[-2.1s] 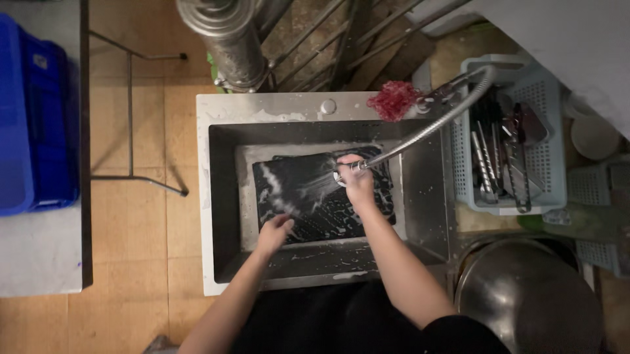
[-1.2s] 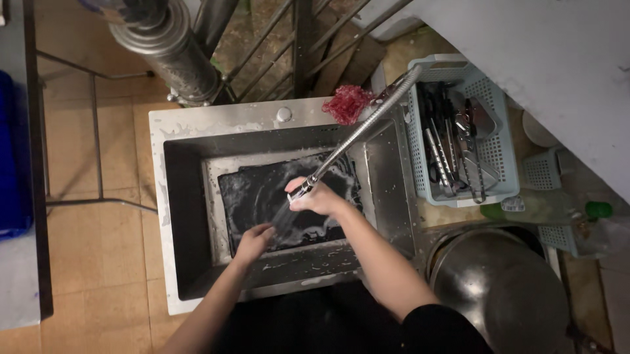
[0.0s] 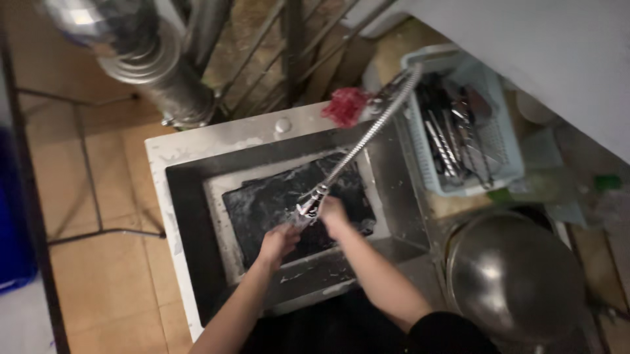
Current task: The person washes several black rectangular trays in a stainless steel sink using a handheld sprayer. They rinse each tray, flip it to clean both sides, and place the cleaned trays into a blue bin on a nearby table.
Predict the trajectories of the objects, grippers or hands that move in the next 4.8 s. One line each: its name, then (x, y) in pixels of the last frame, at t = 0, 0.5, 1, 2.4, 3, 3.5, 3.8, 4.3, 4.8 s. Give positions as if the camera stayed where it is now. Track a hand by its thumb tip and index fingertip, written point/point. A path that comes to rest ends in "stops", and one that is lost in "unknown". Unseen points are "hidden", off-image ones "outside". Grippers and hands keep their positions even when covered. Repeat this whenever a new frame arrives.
black rectangular tray: (293, 213) (293, 213) (302, 214) (297, 219) (245, 226) (281, 218) (328, 211) (323, 208) (262, 228)
left hand: (289, 218)/(297, 221) (302, 191)/(317, 188) (259, 236)/(244, 240) (238, 238)/(219, 248) (213, 281)/(187, 284) (232, 256)/(212, 255) (270, 232)/(260, 234) (257, 226)/(252, 229) (233, 255)/(231, 248)
right hand: (308, 200)/(308, 192) (382, 137)/(386, 129) (268, 224)/(274, 220) (370, 212)/(375, 217) (317, 192)/(308, 200) (359, 195)/(360, 206) (410, 199)/(409, 205) (401, 194)/(399, 197) (337, 195)/(335, 200)

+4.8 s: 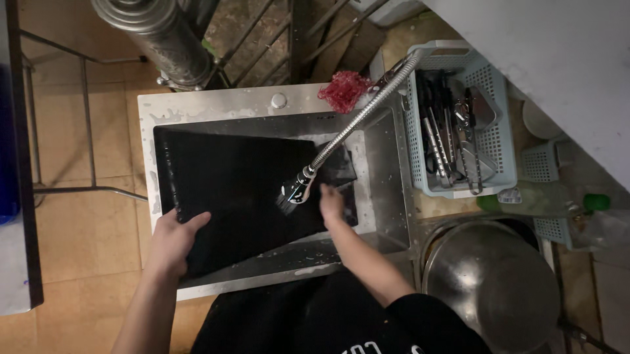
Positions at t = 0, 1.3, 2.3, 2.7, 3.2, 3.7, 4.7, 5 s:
chrome faucet sprayer: (298, 187) (355, 173) (307, 206) (324, 197) (309, 178) (364, 177) (276, 155) (328, 149)
black rectangular tray: (246, 200) (272, 210) (266, 209) (263, 205) (270, 201) (271, 195) (263, 190) (271, 190)
left hand: (206, 214)/(206, 208) (240, 253)/(260, 234) (252, 266)/(263, 232) (253, 238)/(268, 217) (262, 215)/(262, 203) (260, 221)/(265, 215) (259, 213)/(268, 203) (259, 221)/(269, 203)
right hand: (322, 177)/(321, 182) (347, 180)/(359, 160) (306, 222)/(299, 200) (322, 210)/(317, 185) (301, 194)/(305, 168) (361, 192)/(362, 167) (272, 171)/(277, 151) (331, 163)/(337, 143)

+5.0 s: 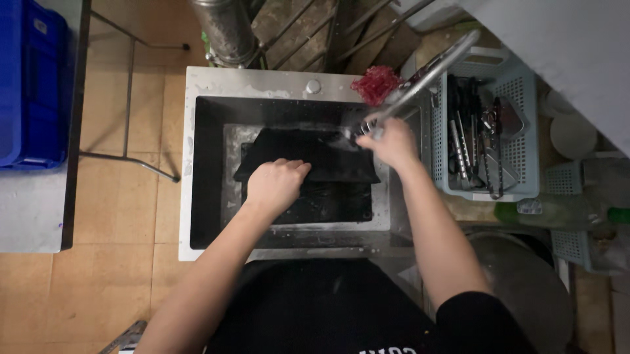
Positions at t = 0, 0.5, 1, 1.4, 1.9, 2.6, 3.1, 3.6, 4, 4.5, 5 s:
chrome faucet sprayer: (362, 130) (353, 151) stops
black rectangular tray: (308, 156) (306, 154) (252, 166) (269, 140) (191, 157) outside outside outside outside stops
black rectangular tray: (325, 202) (325, 202) (325, 202) (325, 202) (325, 202) (325, 202) (325, 202) (325, 202) (325, 202) (303, 187) (296, 189)
left hand: (293, 183)/(305, 168) (292, 172)/(302, 162) (139, 226)/(131, 210) (96, 197)/(97, 184) outside/(6, 169) outside outside outside outside (83, 221)/(64, 204) (141, 241)/(124, 226)
right hand: (363, 144)/(371, 125) (366, 183)/(384, 166) (312, 195)/(332, 187) (302, 186)/(305, 181) (265, 146)/(285, 152) (129, 152)/(140, 149) (267, 204)/(274, 204) (276, 199)/(280, 201) (282, 204)/(288, 210) (335, 159)/(367, 159) (330, 178)/(339, 171)

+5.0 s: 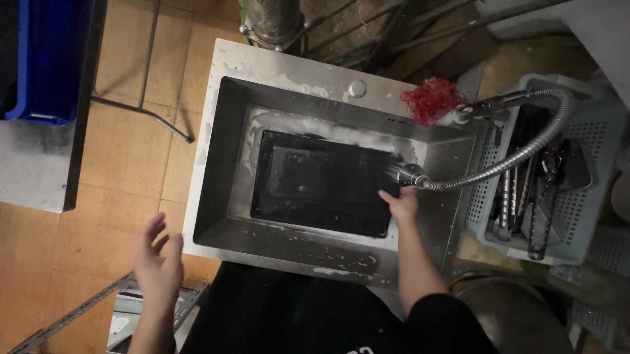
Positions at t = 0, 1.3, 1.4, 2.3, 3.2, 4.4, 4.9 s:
chrome faucet sprayer: (411, 176) (411, 176) (411, 176) (411, 176) (411, 176) (411, 176) (390, 167)
black rectangular tray: (330, 185) (330, 187) (330, 184) (329, 142) (342, 118) stops
black rectangular tray: hidden hidden hidden (330, 199) (328, 184) (325, 187) (327, 190)
left hand: (178, 236)/(162, 216) (233, 212)/(228, 196) (245, 205)/(240, 189) (269, 155)/(285, 157) (287, 135)/(275, 129) (270, 177)/(260, 176) (283, 177)/(276, 173)
right hand: (375, 189)/(386, 181) (377, 193)/(378, 189) (378, 188)/(379, 185) (406, 150)/(394, 147) (391, 153)/(388, 152) (414, 173)/(406, 164) (376, 174)/(389, 164)

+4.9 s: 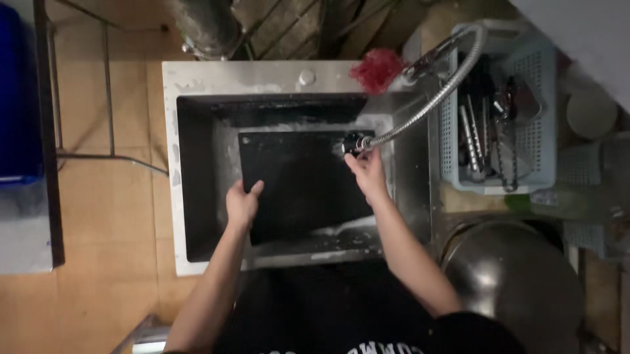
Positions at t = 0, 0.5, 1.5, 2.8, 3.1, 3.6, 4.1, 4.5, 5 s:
chrome faucet sprayer: (355, 145) (300, 133) (361, 167) (396, 158) (368, 159) (294, 149) (305, 150) (294, 127) (330, 174)
black rectangular tray: (307, 185) (319, 175) (320, 175) (312, 188) (275, 182) (271, 175) (308, 179) (305, 176) (302, 174)
left hand: (261, 183)/(254, 181) (272, 166)/(277, 160) (277, 182)/(276, 160) (301, 187)/(303, 192) (227, 160)/(226, 137) (217, 180)/(222, 173) (268, 181)/(273, 171) (253, 177)/(256, 171) (249, 171)/(246, 170)
right hand: (348, 157)/(358, 145) (293, 142)/(296, 120) (354, 178)/(358, 160) (382, 166)/(387, 147) (358, 167)/(362, 146) (288, 158)/(288, 132) (302, 160)/(304, 135) (286, 140)/(292, 116) (327, 188)/(327, 165)

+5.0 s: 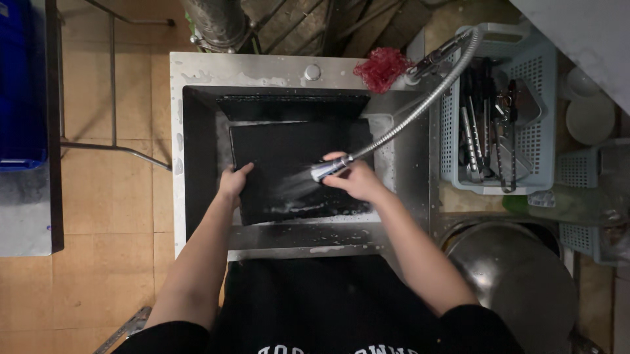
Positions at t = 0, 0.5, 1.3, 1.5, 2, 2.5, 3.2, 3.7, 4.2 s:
chrome faucet sprayer: (331, 168) (329, 167) (306, 159) (306, 159) (306, 159) (306, 159) (368, 169) stops
black rectangular tray: (302, 170) (301, 172) (320, 173) (317, 174) (310, 175) (313, 175) (315, 171) (291, 163) (213, 178)
left hand: (250, 164)/(247, 164) (256, 177)/(244, 164) (289, 184)/(288, 167) (279, 181)/(280, 169) (265, 184)/(264, 172) (267, 185)/(268, 173) (288, 180)/(290, 159) (270, 221)/(267, 168) (140, 254)/(124, 210)
right hand: (327, 183)/(328, 160) (324, 181)/(326, 161) (300, 149)/(322, 129) (271, 165)/(291, 136) (418, 111)/(403, 108) (479, 65)/(452, 57) (348, 176)/(360, 167) (341, 160)/(335, 161) (325, 132)/(301, 144)

